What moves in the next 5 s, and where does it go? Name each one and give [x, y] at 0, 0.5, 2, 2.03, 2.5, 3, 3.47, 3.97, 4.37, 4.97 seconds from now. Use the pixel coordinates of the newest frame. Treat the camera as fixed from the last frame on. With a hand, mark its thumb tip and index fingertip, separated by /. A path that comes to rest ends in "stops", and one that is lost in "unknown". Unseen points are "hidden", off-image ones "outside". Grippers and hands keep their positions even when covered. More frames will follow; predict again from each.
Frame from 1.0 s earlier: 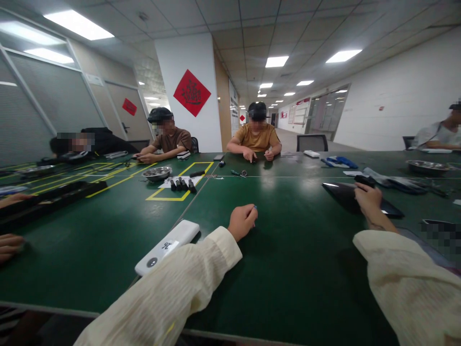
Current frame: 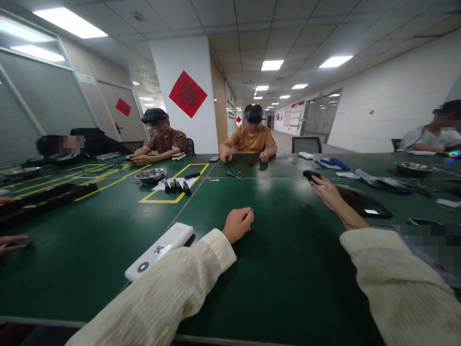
black glossy base plate: [357, 202] [357, 202] [353, 201] [353, 201] [317, 189] [268, 225] [269, 237] stops
black stand bracket with metal hinge: [285, 199] [235, 208] [235, 215] [235, 215] [235, 215] [235, 215] [235, 215] [235, 215] [233, 215] [231, 216]
left hand: [252, 213]/[251, 224] [262, 235]/[257, 238] [263, 232]/[257, 237] [263, 232]/[257, 237] [263, 230]/[257, 233] [262, 232]/[256, 236] [255, 222]/[251, 231] [254, 217]/[249, 228] [236, 202]/[237, 214] [222, 194]/[225, 203]

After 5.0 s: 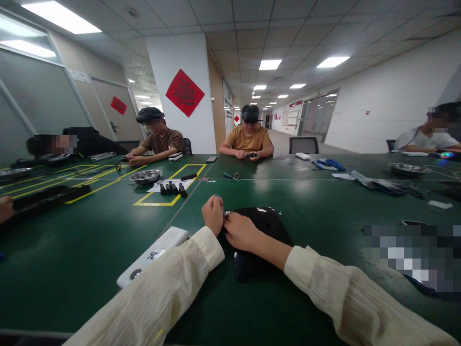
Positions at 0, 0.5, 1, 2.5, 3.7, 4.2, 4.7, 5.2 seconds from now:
black stand bracket with metal hinge: [226, 219] [253, 201] [270, 214] [268, 219] [268, 219] [268, 219] hidden hidden
left hand: [217, 197]/[221, 207] [218, 198]/[222, 208] [233, 206]/[233, 217] [238, 208]/[237, 220] [245, 213]/[242, 226] [245, 214]/[242, 226] [239, 211]/[242, 222] [232, 208]/[241, 221]
right hand: [225, 234]/[221, 227] [254, 198]/[250, 189] [261, 211]/[264, 204] [276, 209]/[286, 217] [278, 216]/[282, 217] [277, 208]/[279, 209] [238, 209]/[240, 210] [241, 209]/[239, 209]

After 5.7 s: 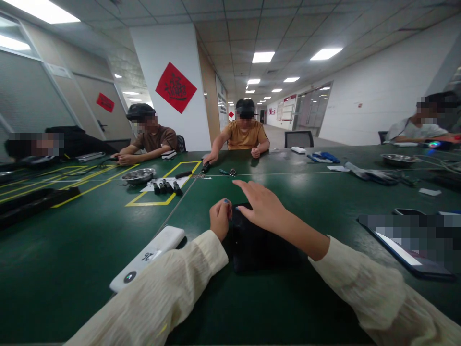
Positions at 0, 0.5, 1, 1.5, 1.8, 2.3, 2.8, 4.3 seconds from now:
black glossy base plate: [264, 240] [263, 232] [251, 211] stops
left hand: [227, 200]/[229, 212] [210, 197]/[215, 203] [238, 203]/[240, 210] [240, 209]/[241, 207] [241, 210]/[241, 214] [241, 209]/[240, 210] [241, 212]/[242, 214] [243, 207]/[244, 218]
right hand: [241, 206]/[234, 183] [263, 200]/[262, 199] [266, 200]/[265, 201] stops

